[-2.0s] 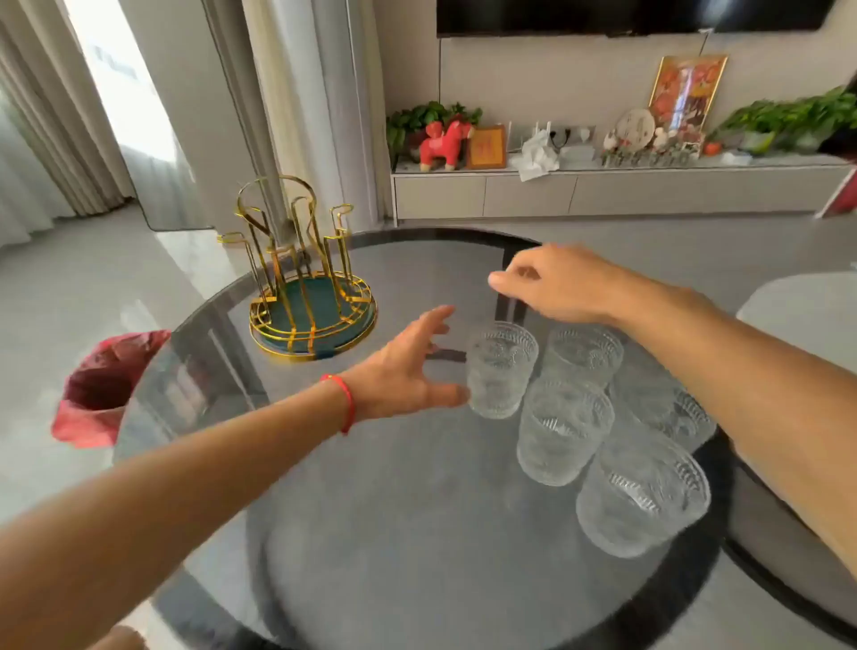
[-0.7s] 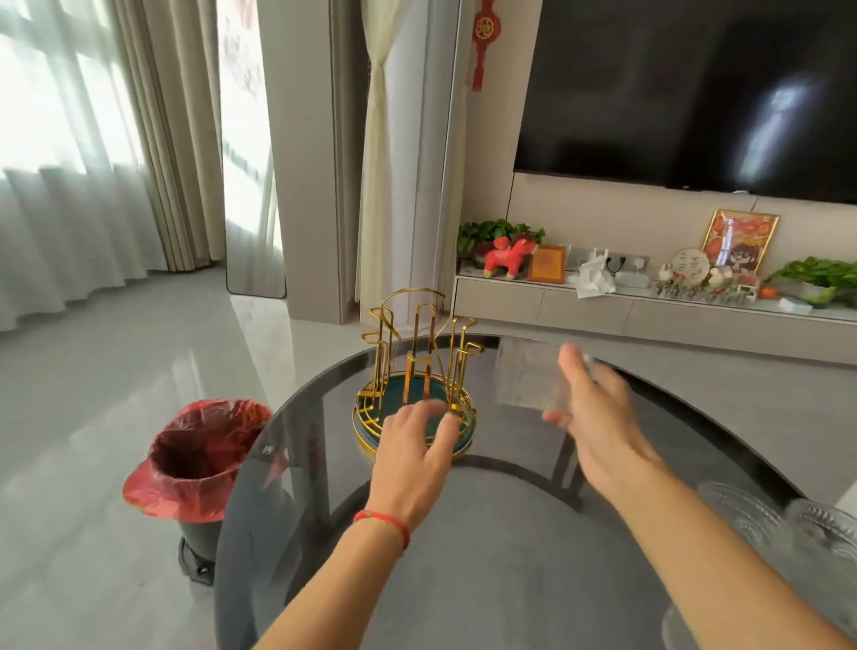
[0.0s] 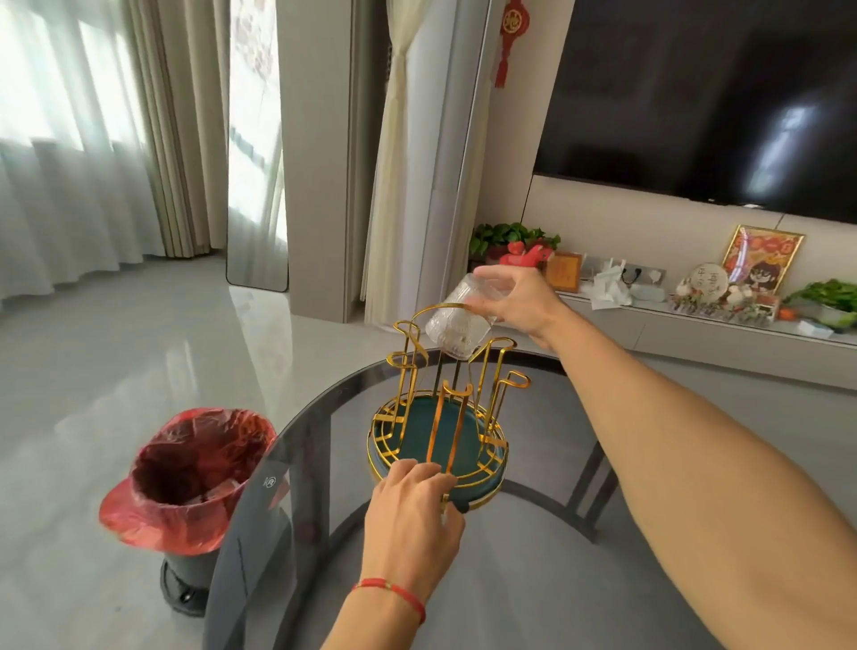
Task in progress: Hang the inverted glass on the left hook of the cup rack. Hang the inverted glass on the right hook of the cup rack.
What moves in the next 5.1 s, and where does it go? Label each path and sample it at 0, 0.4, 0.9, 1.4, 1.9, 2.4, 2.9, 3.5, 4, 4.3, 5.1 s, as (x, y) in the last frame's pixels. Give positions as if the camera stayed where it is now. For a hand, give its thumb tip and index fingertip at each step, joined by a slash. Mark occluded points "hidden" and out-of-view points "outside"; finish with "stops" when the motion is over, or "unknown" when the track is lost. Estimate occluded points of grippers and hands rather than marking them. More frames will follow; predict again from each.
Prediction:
clear embossed glass tumbler: (465, 316) (455, 349) stops
clear embossed glass tumbler: outside outside outside outside outside (571, 535) (610, 398) (526, 321) (520, 334) (501, 367) (499, 377)
left hand: (460, 491)/(462, 466) (451, 490)/(461, 463) (460, 513)/(461, 483) outside outside/(769, 635) (606, 567)/(526, 492) (497, 544)/(477, 476) (473, 536)/(461, 469) (472, 539)/(461, 473) (474, 536)/(463, 479) (544, 569)/(518, 508)
right hand: (462, 304)/(474, 271) (456, 358)/(446, 315) (562, 375)/(544, 366) outside outside (612, 532)/(566, 529) (633, 377)/(650, 365) (519, 301)/(553, 268) (508, 325)/(529, 280) (487, 370)/(498, 319) (560, 441)/(558, 390)

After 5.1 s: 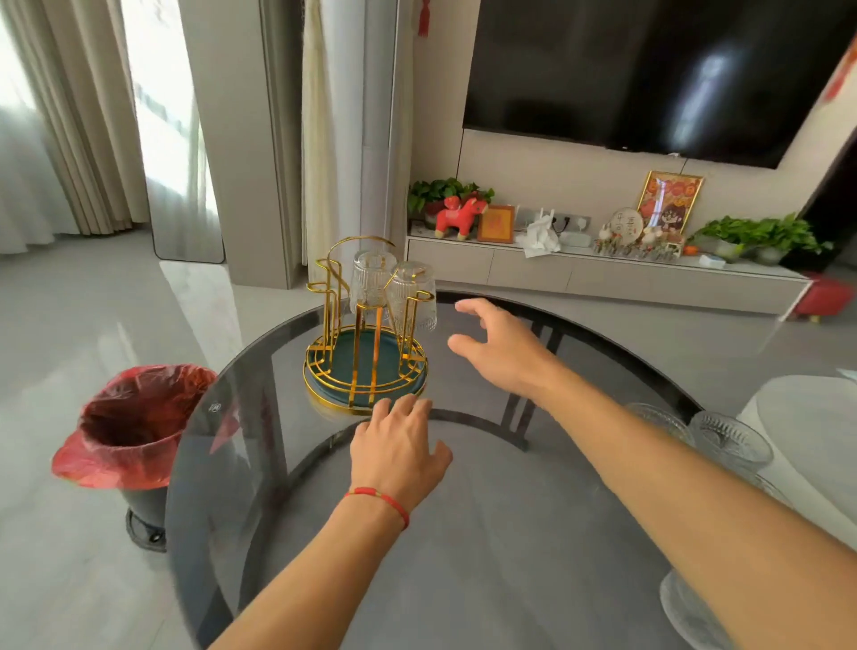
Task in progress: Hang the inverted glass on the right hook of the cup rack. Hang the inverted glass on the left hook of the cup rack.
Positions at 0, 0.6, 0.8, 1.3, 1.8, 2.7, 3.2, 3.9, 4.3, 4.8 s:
clear embossed glass tumbler: (694, 612) (694, 612) (694, 612) (522, 496) (457, 410) (363, 198) (329, 252) (323, 288) (329, 282) (329, 282)
left hand: (448, 436)/(430, 398) outside/(720, 512) (812, 646)/(721, 494) (560, 523)/(515, 441) (462, 382)/(425, 370) (378, 421)/(379, 373) (382, 421)/(379, 373) (379, 423)/(378, 375) (403, 448)/(412, 390) (670, 495)/(629, 397)
right hand: (451, 334)/(453, 299) outside/(835, 473) outside/(846, 494) (615, 521)/(599, 511) (481, 403)/(458, 405) (360, 179)/(384, 162) (313, 240)/(321, 207) (313, 258)/(316, 235) (457, 364)/(455, 309) (719, 458)/(719, 414)

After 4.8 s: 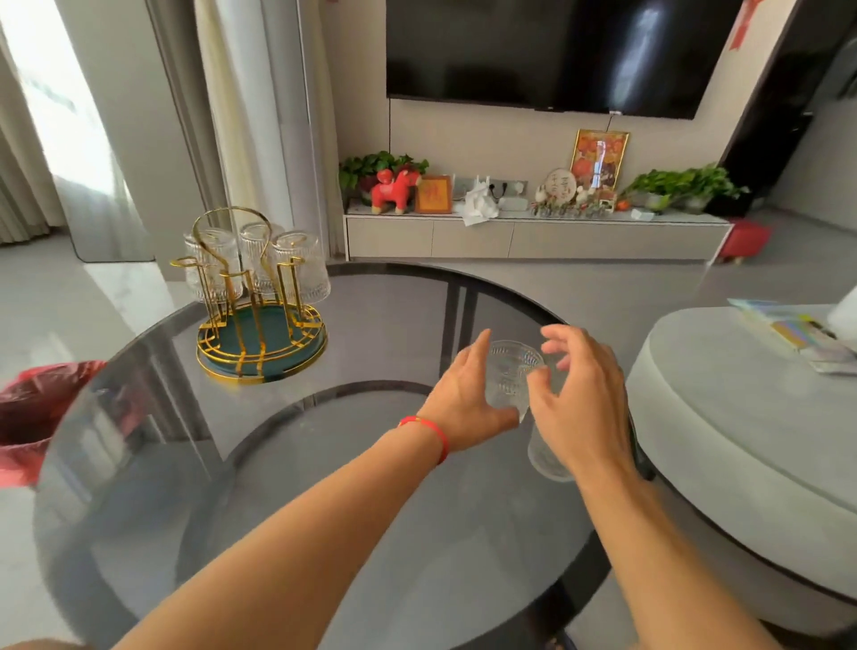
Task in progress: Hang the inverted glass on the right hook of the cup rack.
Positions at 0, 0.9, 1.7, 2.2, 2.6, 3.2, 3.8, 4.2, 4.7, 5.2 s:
clear embossed glass tumbler: (512, 377) (359, 377) (191, 217) (197, 280) (200, 294) stops
clear embossed glass tumbler: (548, 454) (548, 454) (548, 454) (548, 454) (548, 454) (548, 454) (548, 454) (521, 441) (366, 390) (352, 286)
left hand: (515, 414)/(486, 335) (337, 364)/(319, 352) (282, 392)/(261, 345) (277, 390)/(258, 348) (279, 390)/(257, 350) (316, 407)/(299, 361) (599, 470)/(543, 372) (553, 449)/(510, 386) (366, 378)/(341, 360) (289, 395)/(282, 357)
right hand: (542, 374)/(544, 336) (392, 362)/(378, 359) (157, 185)/(183, 151) (166, 251)/(192, 227) (167, 266)/(189, 238) (313, 353)/(316, 330) (616, 393)/(624, 392) (573, 412)/(550, 419) (398, 378)/(372, 387) (362, 270)/(385, 268)

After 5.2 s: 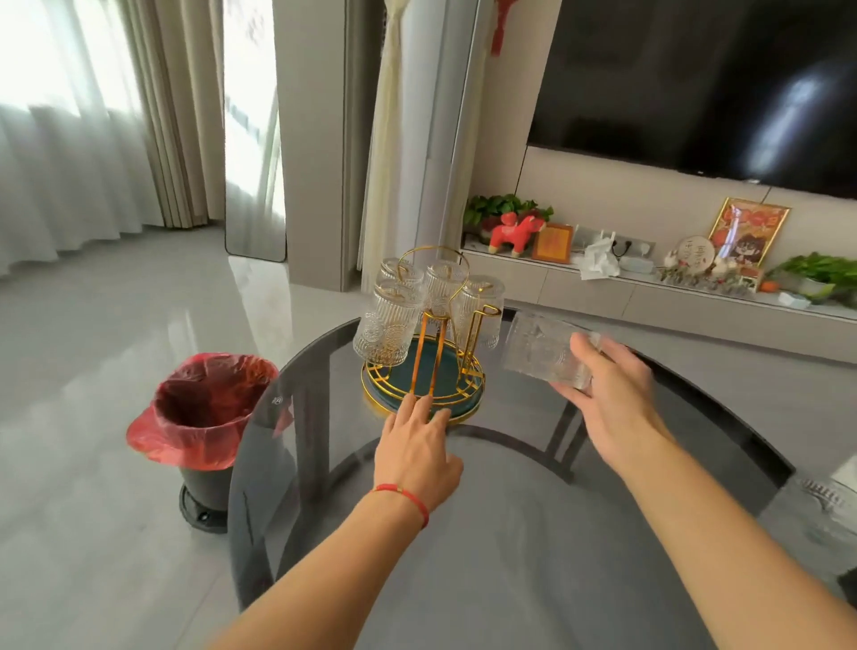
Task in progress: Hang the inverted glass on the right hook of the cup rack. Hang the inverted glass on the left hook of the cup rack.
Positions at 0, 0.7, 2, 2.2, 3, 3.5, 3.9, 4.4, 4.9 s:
clear embossed glass tumbler: (549, 350) (476, 320) (483, 347) (483, 347) (483, 347) (483, 347) (483, 347) (483, 347) hidden
clear embossed glass tumbler: (817, 523) (817, 523) (817, 523) (817, 523) (719, 485) (524, 421) (472, 304) (434, 331) (428, 350)
left hand: (457, 451)/(450, 405) (450, 455)/(440, 425) (599, 548)/(592, 497) (786, 595)/(740, 479) (783, 484)/(702, 437) (438, 429)/(431, 401) (423, 452)/(420, 390) stops
right hand: (572, 337)/(582, 335) (460, 301)/(486, 268) (730, 504)/(707, 489) outside (774, 498)/(722, 498) (563, 410)/(550, 398) (479, 273)/(495, 242) (412, 296)/(429, 273) (412, 310)/(421, 299)

